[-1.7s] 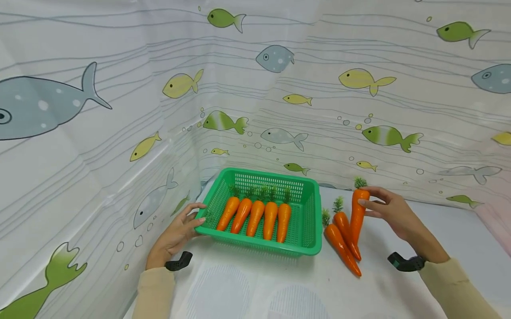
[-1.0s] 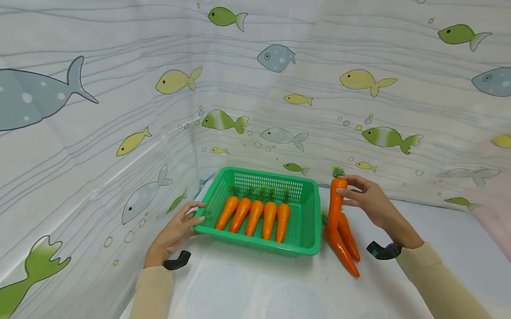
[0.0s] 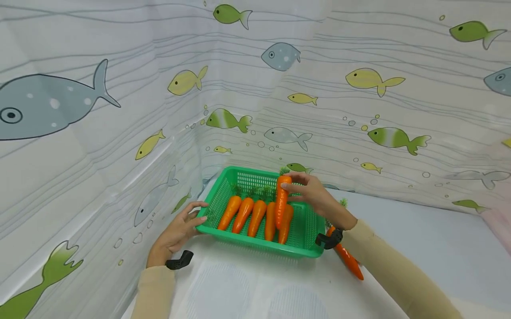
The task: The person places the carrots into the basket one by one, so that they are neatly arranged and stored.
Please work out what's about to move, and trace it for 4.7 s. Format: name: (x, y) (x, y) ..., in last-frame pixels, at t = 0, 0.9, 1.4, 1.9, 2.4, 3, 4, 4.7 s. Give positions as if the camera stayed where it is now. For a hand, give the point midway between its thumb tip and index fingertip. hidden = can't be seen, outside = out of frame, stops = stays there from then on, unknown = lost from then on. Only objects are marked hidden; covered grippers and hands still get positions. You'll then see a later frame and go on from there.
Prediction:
orange toy carrot: (281, 200) (246, 203) (235, 205) (227, 207) stops
right hand: (279, 183) (244, 185) (236, 190) (231, 193) (228, 194) (243, 183) (325, 193) (357, 221)

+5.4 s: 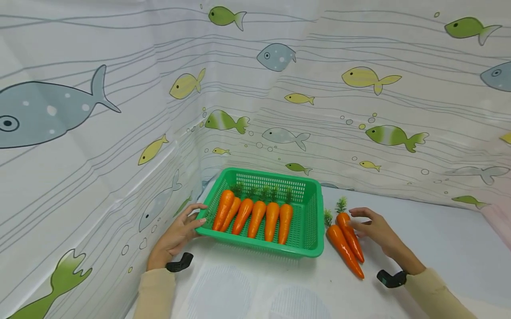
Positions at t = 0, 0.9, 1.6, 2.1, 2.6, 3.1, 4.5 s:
orange toy carrot: (350, 235) (350, 236) (360, 230) (358, 223) (353, 217) (344, 213) (305, 202)
right hand: (345, 219) (334, 221) (347, 212) (351, 203) (349, 197) (341, 192) (301, 183)

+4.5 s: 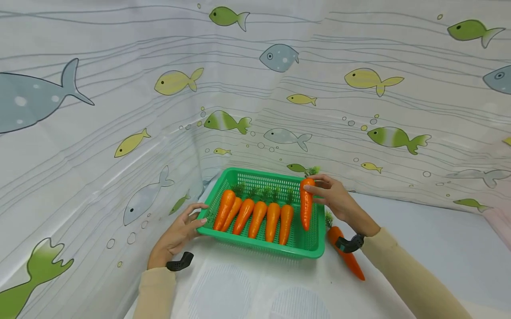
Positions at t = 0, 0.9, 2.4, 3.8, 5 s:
orange toy carrot: (307, 203) (271, 202) (238, 210) stops
right hand: (302, 184) (269, 184) (238, 193) (246, 188) (342, 220)

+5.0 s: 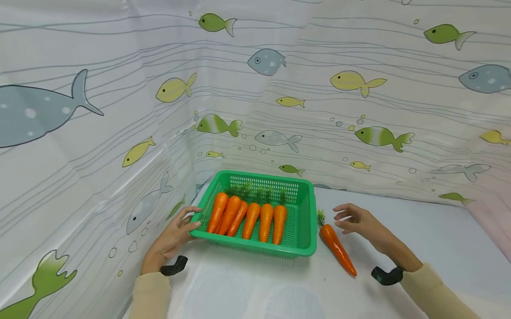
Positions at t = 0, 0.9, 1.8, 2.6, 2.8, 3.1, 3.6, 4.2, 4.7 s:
orange toy carrot: (337, 248) (338, 249) (341, 240) (349, 225) (348, 221) (344, 217) (331, 215) (307, 209) (290, 205)
right hand: (332, 218) (323, 231) (332, 224) (341, 207) (340, 203) (336, 199) (323, 195) (299, 190) (283, 188)

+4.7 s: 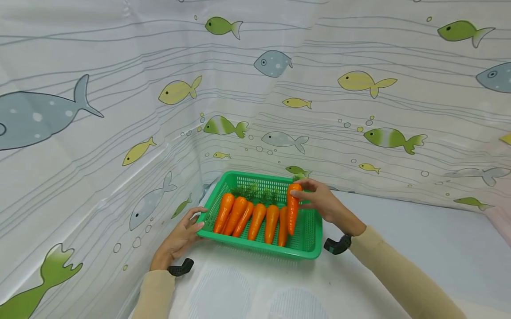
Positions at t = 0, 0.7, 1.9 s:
orange toy carrot: (292, 208) (268, 209) (249, 216)
right hand: (289, 190) (267, 191) (247, 201)

